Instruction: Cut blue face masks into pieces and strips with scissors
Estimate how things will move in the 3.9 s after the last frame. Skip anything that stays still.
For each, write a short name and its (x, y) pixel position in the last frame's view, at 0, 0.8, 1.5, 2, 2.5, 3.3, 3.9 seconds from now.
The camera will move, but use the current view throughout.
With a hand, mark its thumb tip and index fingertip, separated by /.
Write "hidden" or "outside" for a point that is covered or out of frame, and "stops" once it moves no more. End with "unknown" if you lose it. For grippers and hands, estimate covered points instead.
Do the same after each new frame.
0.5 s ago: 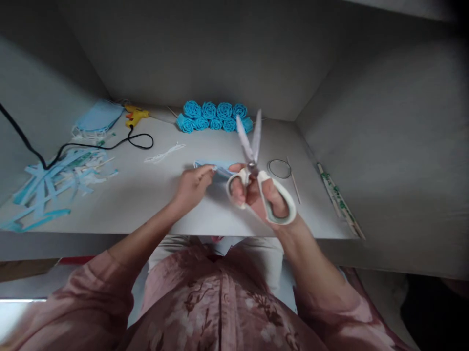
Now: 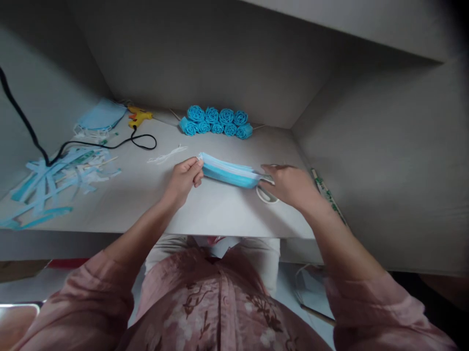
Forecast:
white-handled scissors: (265, 187) (253, 188) (253, 188) (253, 188) (256, 187) (260, 187) (237, 202)
stack of blue face masks: (229, 173) (230, 162) (234, 159) (233, 164) (219, 172) stops
bunch of white mask ear loops: (199, 159) (190, 193) (190, 185) (178, 206) (180, 205) (180, 208) (178, 204)
left hand: (205, 160)/(197, 172) (200, 179)/(205, 187) (197, 167)/(202, 172) (201, 171)/(194, 181) (199, 174)/(198, 179) (201, 174)/(199, 181) (198, 173)/(191, 176)
right hand: (259, 181)/(261, 168) (222, 154)/(217, 164) (225, 153)/(218, 151) (234, 171)/(226, 177) unknown

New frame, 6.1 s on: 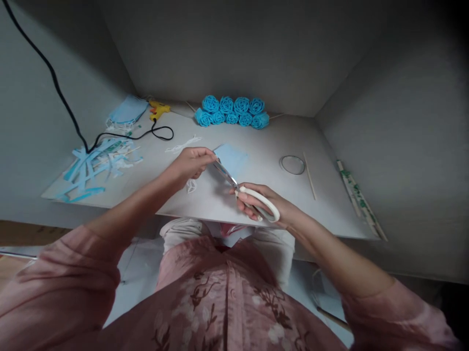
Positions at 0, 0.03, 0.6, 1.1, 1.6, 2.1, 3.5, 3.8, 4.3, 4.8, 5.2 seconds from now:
white-handled scissors: (243, 193) (243, 193) (250, 186) (263, 186) (278, 198) (281, 198) (305, 179) (305, 179) (305, 179) hidden hidden
stack of blue face masks: (230, 161) (230, 161) (232, 156) (230, 169) (233, 178) (217, 147) (230, 134) (247, 157) stops
bunch of white mask ear loops: (191, 184) (192, 184) (218, 153) (228, 151) (240, 159) (242, 158) (193, 146) (164, 130) (194, 129) (183, 136) (191, 139)
left hand: (216, 158)/(214, 161) (217, 157)/(215, 161) (225, 159)/(222, 156) (242, 160)/(243, 143) (246, 169)/(234, 177) (240, 162)/(231, 175) (206, 100)/(202, 105) (161, 98)/(176, 113) (185, 104)/(201, 119) (184, 127)/(181, 115) (185, 142)/(189, 125)
right hand: (237, 194)/(233, 195) (237, 194)/(233, 195) (242, 189)/(235, 189) (258, 187)/(241, 185) (284, 197)/(252, 198) (279, 186)/(251, 194) (236, 123)/(233, 127) (243, 163)/(240, 151) (190, 134)/(191, 129) (185, 125)/(192, 128) (196, 136)/(198, 138)

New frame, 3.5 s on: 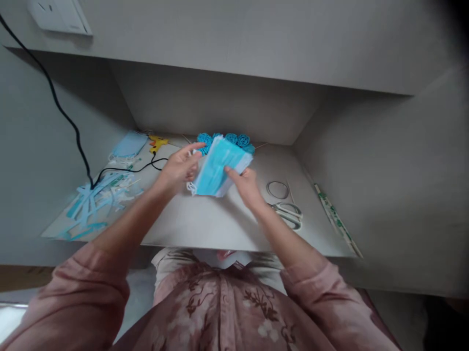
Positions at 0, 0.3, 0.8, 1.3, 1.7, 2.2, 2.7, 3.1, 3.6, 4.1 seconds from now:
stack of blue face masks: (221, 167) (237, 184) stops
bunch of white mask ear loops: (191, 186) (165, 169) (191, 166) (180, 169) (187, 170) (181, 179) (188, 176) (180, 181) (189, 180) (192, 177)
loose white elastic cords: (179, 176) (179, 176) (179, 176) (179, 176) (179, 176) (179, 176) (188, 177) (179, 182) (190, 181) (193, 178)
left hand: (202, 152)/(199, 152) (164, 146)/(175, 153) (184, 149)/(196, 155) (181, 163)/(178, 150) (182, 174)/(184, 158) (169, 165)/(173, 159) (186, 172)/(190, 168) (179, 171)/(182, 164) (186, 178)/(190, 177) (186, 174)/(192, 170)
right hand: (226, 165)/(224, 165) (233, 193)/(231, 181) (188, 172)/(188, 166) (182, 161)/(188, 162) (191, 166)/(193, 168) (190, 176)/(181, 169) (186, 173)/(186, 174) (188, 182)/(185, 179) (185, 177)/(186, 177) (183, 170)/(188, 177)

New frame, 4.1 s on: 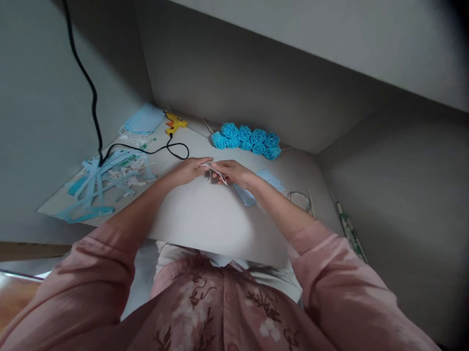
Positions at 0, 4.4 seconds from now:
left hand: (208, 167)/(213, 162) (232, 182)/(227, 181)

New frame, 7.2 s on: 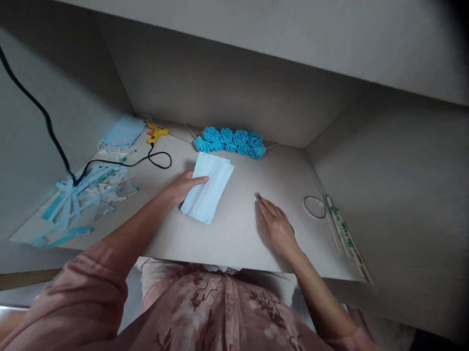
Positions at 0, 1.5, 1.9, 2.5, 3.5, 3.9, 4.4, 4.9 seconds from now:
white-handled scissors: (261, 200) (296, 212) stops
stack of blue face masks: (207, 187) (213, 182) (217, 186) (221, 186) (213, 182) (222, 186) (227, 178) (213, 182)
right hand: (264, 217)/(258, 202) (263, 165)/(260, 162) (228, 185)/(229, 190) (231, 181)/(235, 185) (265, 175)/(255, 182) (233, 183)/(231, 178) (247, 171)/(246, 170) (254, 173)/(247, 179)

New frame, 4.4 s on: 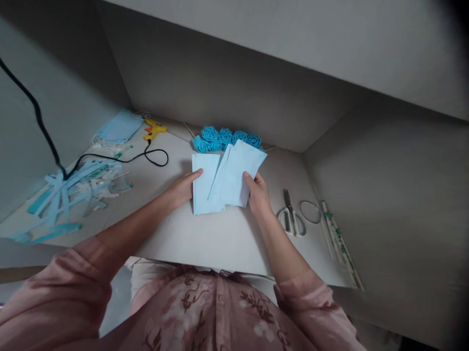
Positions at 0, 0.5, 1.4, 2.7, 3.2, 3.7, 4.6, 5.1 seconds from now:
stack of blue face masks: (224, 178) (210, 182) hidden (217, 164) (227, 172) (224, 169) (217, 176) (207, 173)
left hand: (204, 170)/(209, 173) (205, 171)/(210, 173) (201, 169)/(209, 172) (218, 173)/(215, 171) (220, 180)/(218, 178) (220, 178)/(221, 175) (212, 176)/(212, 171) (204, 174)/(207, 169)

